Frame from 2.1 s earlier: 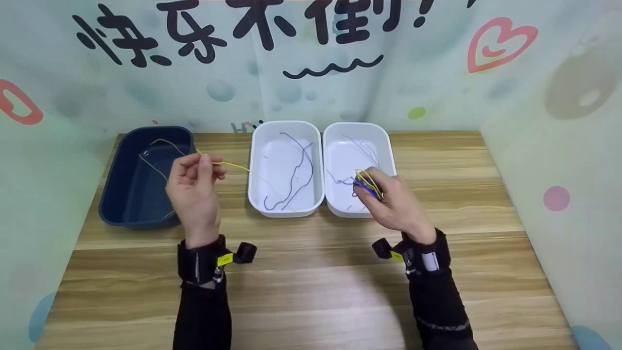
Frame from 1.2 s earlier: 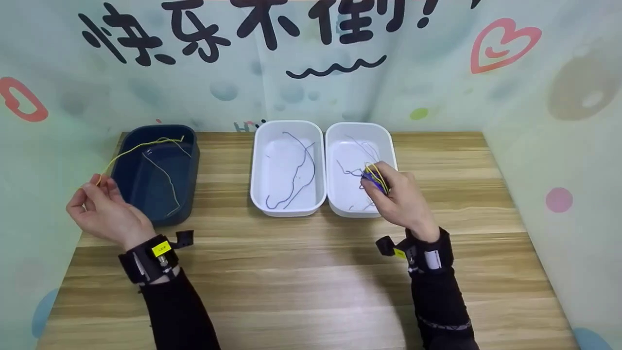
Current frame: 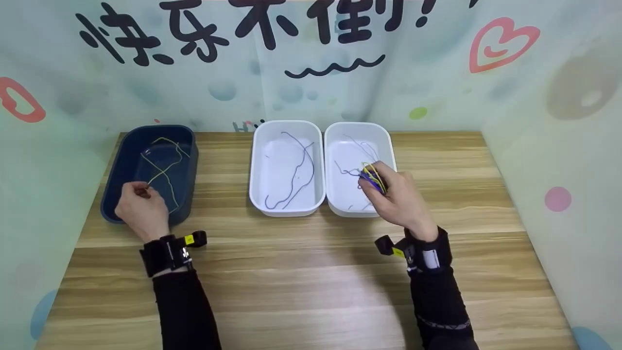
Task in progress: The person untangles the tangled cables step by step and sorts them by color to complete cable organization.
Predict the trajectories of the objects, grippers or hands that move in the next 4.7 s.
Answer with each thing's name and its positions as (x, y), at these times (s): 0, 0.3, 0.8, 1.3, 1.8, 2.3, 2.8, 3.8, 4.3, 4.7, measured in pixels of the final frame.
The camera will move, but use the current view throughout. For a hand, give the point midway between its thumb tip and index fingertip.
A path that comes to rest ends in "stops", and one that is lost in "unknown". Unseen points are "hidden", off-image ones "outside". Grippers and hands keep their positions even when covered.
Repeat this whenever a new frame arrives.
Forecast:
tangled bundle of colored cables: (370, 177) (370, 177) (373, 177) (383, 174) (370, 179) (351, 190) (338, 200) stops
yellow cable: (172, 165) (176, 169) (184, 172) stops
left hand: (145, 181) (149, 181) (153, 176) (188, 158) (262, 159) (315, 186) (321, 191) (306, 184) (301, 183) (292, 180)
right hand: (362, 175) (362, 174) (362, 174) (373, 169) (361, 175) (343, 186) (333, 197) stops

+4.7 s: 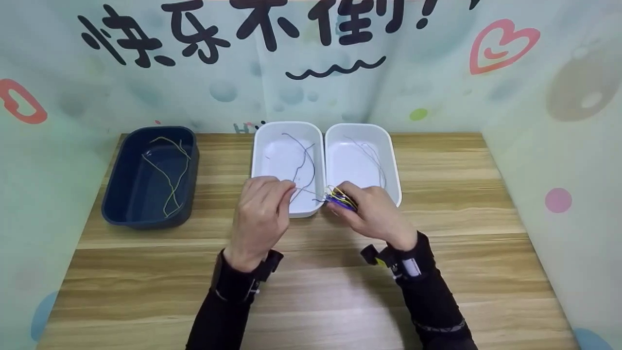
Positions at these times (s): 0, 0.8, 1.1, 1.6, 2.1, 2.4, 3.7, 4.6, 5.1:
tangled bundle of colored cables: (340, 198) (348, 192) (352, 189) (354, 188) (352, 194) (350, 197) (350, 201) (383, 187) (393, 176)
white cable: (310, 193) (311, 189) (309, 186) (303, 183) (298, 184) (295, 184) (290, 185) (247, 172) (256, 137)
left hand: (293, 181) (285, 177) (281, 178) (264, 172) (254, 167) (248, 164) (233, 160) (166, 155) (203, 153)
right hand: (332, 196) (339, 188) (342, 184) (344, 185) (345, 191) (345, 195) (344, 199) (373, 186) (384, 173)

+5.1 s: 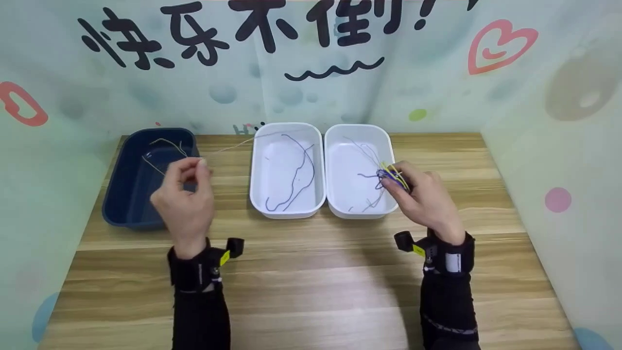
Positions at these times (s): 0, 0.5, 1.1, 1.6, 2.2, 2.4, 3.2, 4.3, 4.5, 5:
tangled bundle of colored cables: (392, 176) (406, 168) (412, 166) (411, 165) (407, 165) (407, 165) (403, 165) (392, 172) (385, 177) (365, 186)
white cable: (255, 138) (301, 146) (354, 149) (355, 154) (365, 166) (364, 167) (363, 169) (373, 160) stops
left hand: (202, 155) (271, 160) (323, 163) (330, 165) (343, 179) (344, 181) (344, 182) (342, 170) (345, 169) (346, 182)
right hand: (382, 173) (397, 162) (403, 158) (400, 158) (398, 160) (396, 160) (393, 160) (383, 167) (376, 171) (355, 182)

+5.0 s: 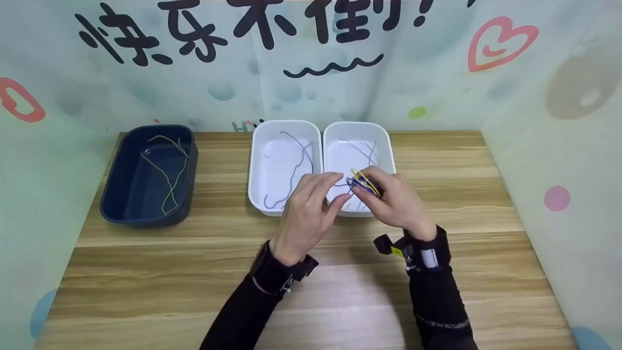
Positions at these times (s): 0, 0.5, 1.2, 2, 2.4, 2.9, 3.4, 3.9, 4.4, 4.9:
tangled bundle of colored cables: (363, 184) (351, 189) (354, 187) (360, 179) (361, 179) (368, 173) (365, 175) (361, 180) stops
blue cable: hidden hidden (340, 198) (331, 191) (326, 183) (325, 178) (317, 176) (305, 179) (292, 180) (290, 178)
left hand: (344, 179) (335, 185) (332, 194) (309, 187) (298, 182) (291, 183) (275, 177) (250, 165) (228, 158) (219, 157)
right hand: (353, 180) (342, 185) (346, 181) (352, 175) (353, 175) (360, 167) (356, 170) (351, 179) stops

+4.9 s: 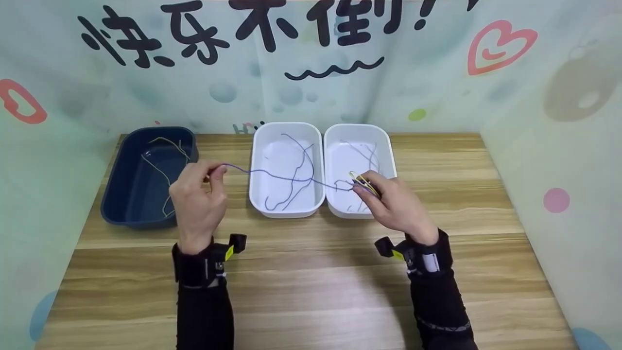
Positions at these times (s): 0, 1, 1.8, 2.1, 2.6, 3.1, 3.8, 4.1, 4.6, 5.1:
tangled bundle of colored cables: (363, 183) (407, 149) (439, 144) (442, 144) (438, 144) (442, 146) (461, 146) (445, 146) (429, 148) (423, 150)
blue cable: (292, 180) (335, 168) (377, 179) (373, 178) (359, 172) (340, 176) (245, 157) (254, 142) (261, 135) (272, 151)
left hand: (221, 159) (269, 177) (313, 207) (303, 203) (284, 191) (253, 180) (190, 164) (202, 161) (222, 164) (244, 169)
right hand: (355, 183) (399, 145) (433, 136) (436, 135) (434, 136) (440, 138) (455, 137) (440, 138) (424, 140) (417, 142)

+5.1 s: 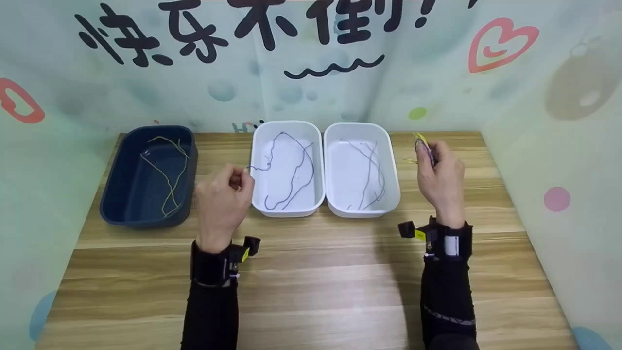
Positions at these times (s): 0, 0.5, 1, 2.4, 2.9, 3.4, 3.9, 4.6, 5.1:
tangled bundle of colored cables: (424, 149) (420, 151) (417, 152) (415, 153) (414, 153) (399, 161) (368, 180) (339, 199) (336, 200)
blue cable: (272, 151) (274, 163) (278, 168) (292, 160) stops
left hand: (243, 168) (267, 175) (278, 184) (284, 193) (283, 182) (288, 164) (311, 176) (321, 186) (319, 186)
right hand: (418, 141) (413, 143) (411, 144) (408, 144) (407, 145) (392, 152) (362, 173) (332, 190) (328, 193)

